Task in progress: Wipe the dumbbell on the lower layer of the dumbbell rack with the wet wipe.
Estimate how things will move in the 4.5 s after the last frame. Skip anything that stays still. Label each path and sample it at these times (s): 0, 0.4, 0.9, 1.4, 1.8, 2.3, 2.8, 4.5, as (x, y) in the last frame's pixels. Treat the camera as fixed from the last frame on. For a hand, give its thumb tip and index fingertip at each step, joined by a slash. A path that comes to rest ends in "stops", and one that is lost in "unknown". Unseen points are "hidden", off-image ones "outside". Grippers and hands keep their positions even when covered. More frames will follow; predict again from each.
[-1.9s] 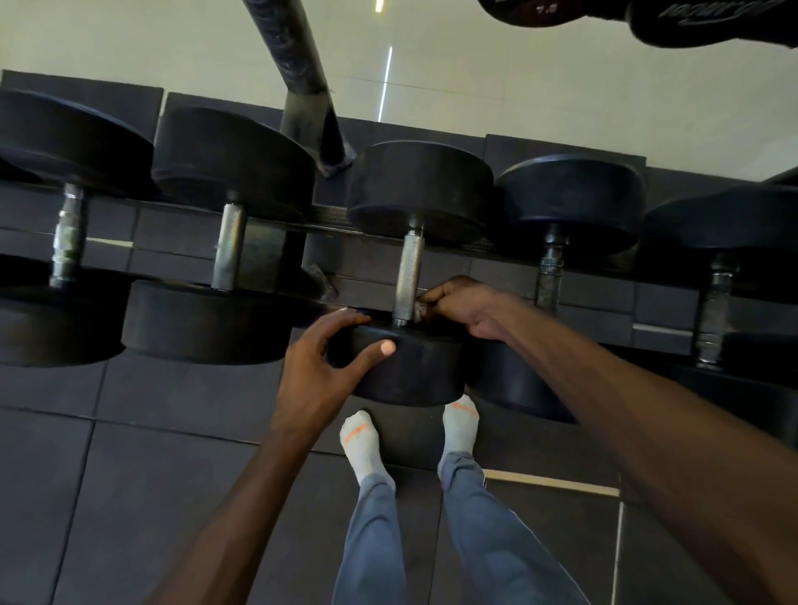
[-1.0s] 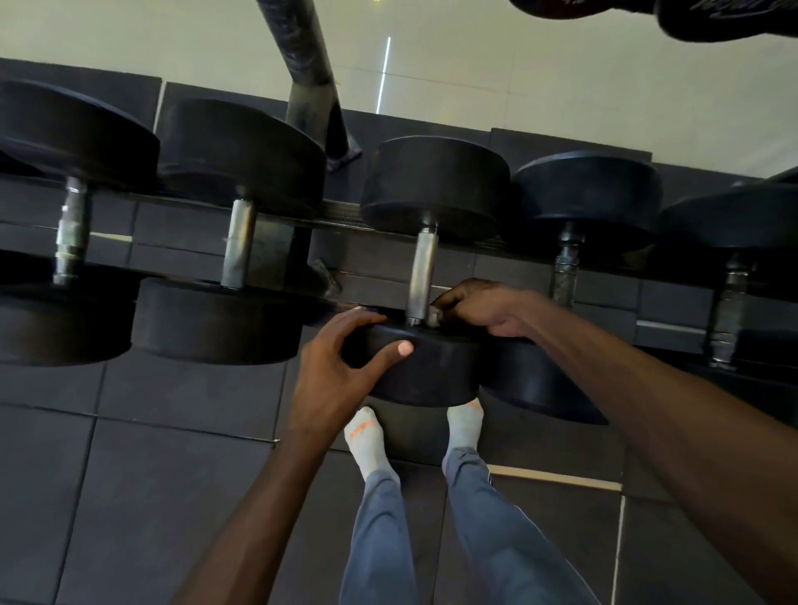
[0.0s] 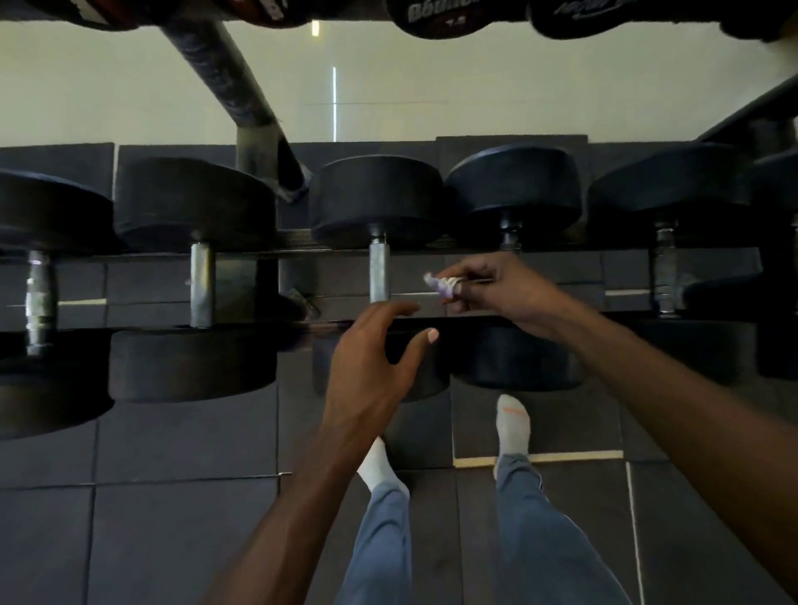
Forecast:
crumpled white wet wipe: (444, 286) (533, 283) (504, 301) hidden hidden hidden (504, 268) hidden
left hand: (432, 333)/(417, 309) (537, 316)/(525, 317) (532, 322)/(519, 322) (532, 320)/(514, 317) (533, 328)/(512, 320) (538, 336)/(508, 318) stops
right hand: (448, 292)/(437, 286) (541, 285)/(533, 273) (523, 294)/(518, 302) (522, 313)/(519, 322) (502, 312)/(502, 315) (515, 316)/(514, 322) (524, 265)/(521, 273) (515, 315)/(506, 320)

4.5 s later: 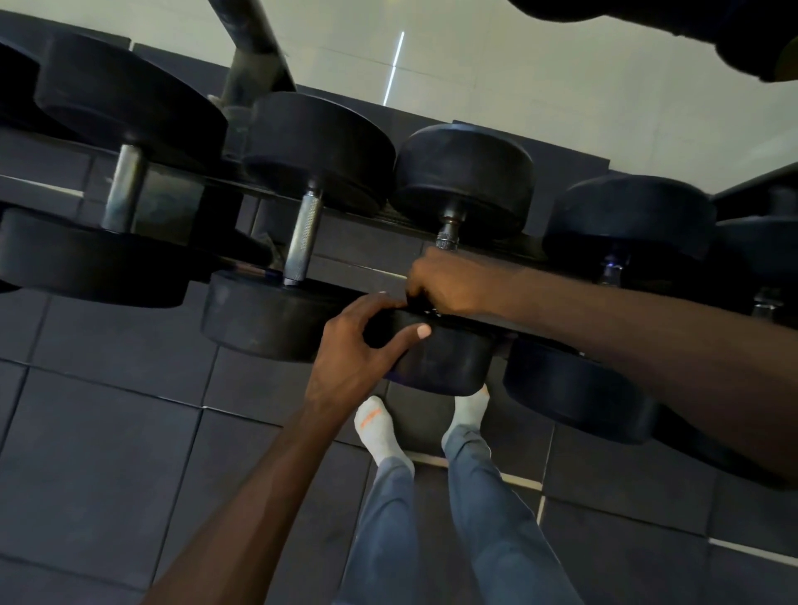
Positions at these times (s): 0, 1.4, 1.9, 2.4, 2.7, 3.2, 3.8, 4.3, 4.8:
crumpled white wet wipe: hidden (418, 298) (427, 267) (435, 236) (440, 217) (455, 220) (463, 237) (466, 234) (437, 229)
right hand: (423, 307)/(417, 310) (435, 306)/(431, 307) (437, 256)/(438, 264) (459, 249)/(456, 246) (465, 259)/(454, 238) (461, 240)/(455, 236) (462, 241)/(464, 230) (461, 240)/(461, 230) (450, 237)/(446, 228)

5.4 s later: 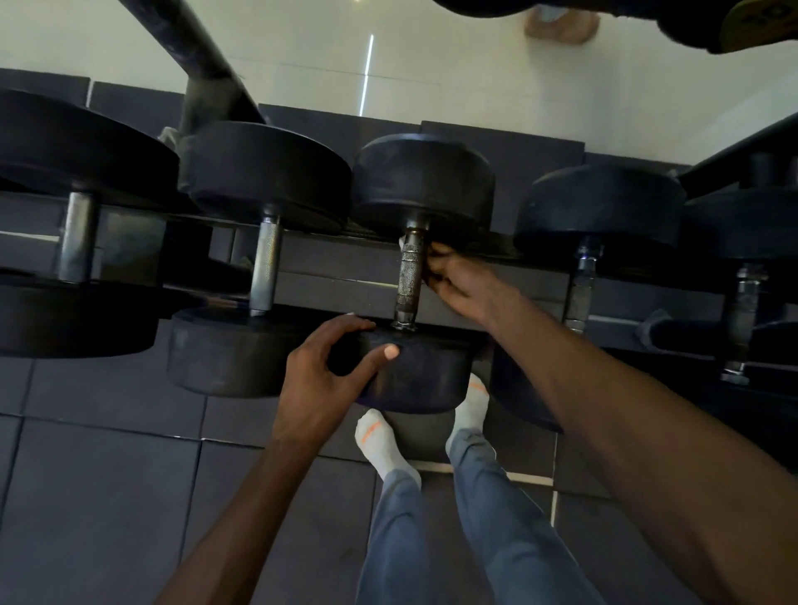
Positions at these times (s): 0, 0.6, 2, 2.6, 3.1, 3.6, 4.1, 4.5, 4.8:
crumpled white wet wipe: (404, 243) hidden (388, 300) (421, 310) (574, 302) (554, 349) hidden hidden hidden
left hand: (388, 353)/(373, 325) (387, 352)/(373, 324) (389, 351)/(373, 324) (400, 344)/(384, 317) (585, 360)/(562, 347) (619, 396)/(576, 356) (619, 397)/(571, 352) stops
right hand: (420, 271)/(409, 244) (422, 330)/(402, 324) (397, 292)/(389, 299) (434, 305)/(420, 299) (585, 321)/(581, 311) (593, 348)/(570, 351) (576, 356)/(567, 350) (569, 349)/(560, 352) (580, 347)/(575, 352)

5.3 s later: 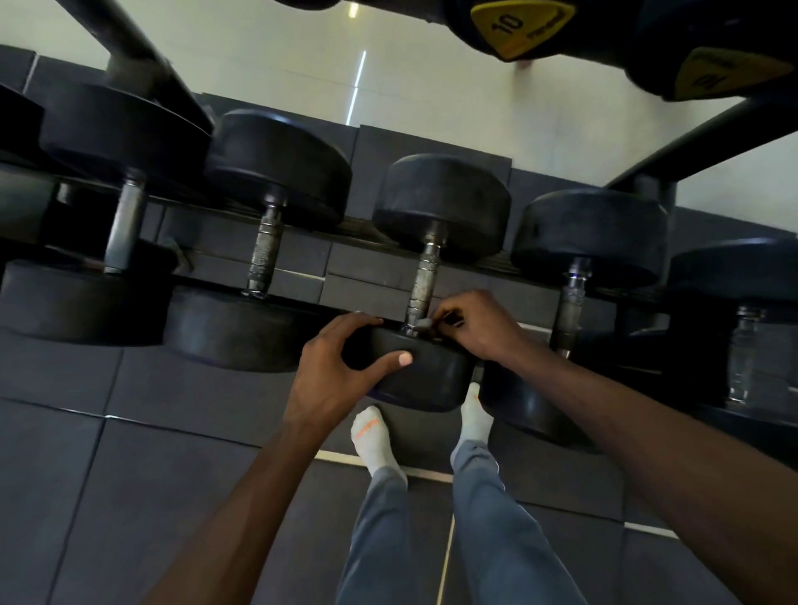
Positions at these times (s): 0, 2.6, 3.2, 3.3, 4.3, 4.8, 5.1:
crumpled white wet wipe: (424, 324) hidden (412, 256) (412, 267) (420, 242) (442, 252) (443, 253)
right hand: (438, 332)/(430, 328) (428, 264)/(416, 260) (440, 273)/(429, 268) (433, 278)/(425, 277) (452, 275)/(435, 248) (447, 267)/(437, 267) (435, 270)/(434, 268)

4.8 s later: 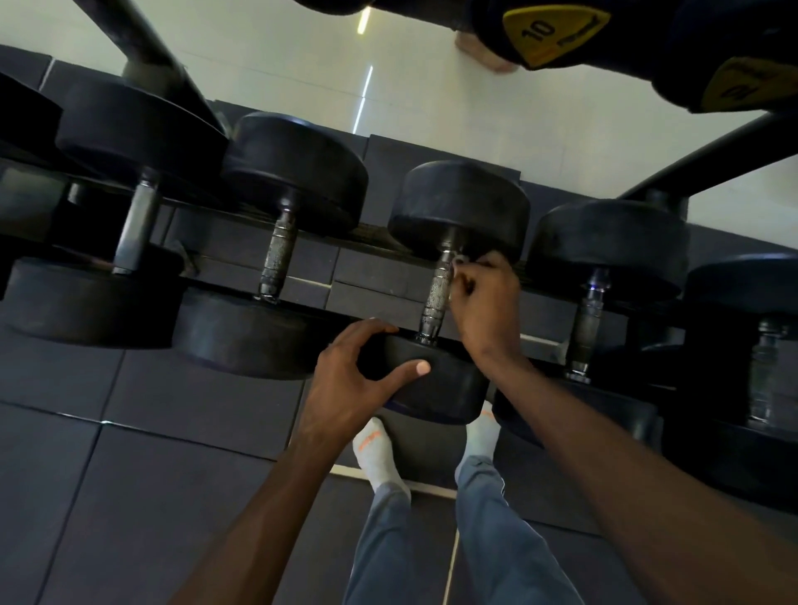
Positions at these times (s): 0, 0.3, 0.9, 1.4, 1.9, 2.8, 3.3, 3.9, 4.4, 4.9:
crumpled white wet wipe: (459, 261) (460, 262) (461, 265) (458, 252) (464, 268) (430, 287) (433, 257) (427, 285) (447, 337) (444, 307)
right hand: (464, 276)/(453, 276) (450, 279)/(449, 278) (454, 268)/(459, 261) (439, 249)/(452, 257) (456, 273)/(466, 265) (446, 302)/(425, 285) (446, 279)/(436, 258) (444, 312)/(432, 297) (448, 342)/(435, 339) (458, 306)/(443, 302)

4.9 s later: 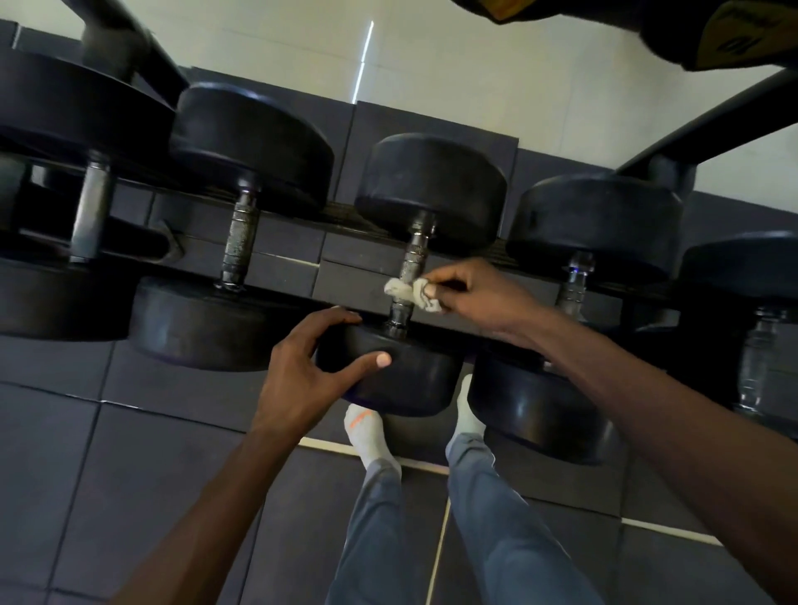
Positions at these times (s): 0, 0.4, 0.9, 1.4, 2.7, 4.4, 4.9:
crumpled white wet wipe: (414, 293) (436, 304) (464, 318) (574, 333) hidden hidden hidden
left hand: (381, 361)/(362, 319) (382, 359)/(362, 317) (413, 356)/(390, 317) (570, 375)/(548, 368) (593, 408)/(541, 362) stops
right hand: (428, 292)/(413, 288) (377, 309)/(380, 312) (470, 313)/(456, 313) (585, 339)/(574, 329) (539, 355)/(536, 361) unknown

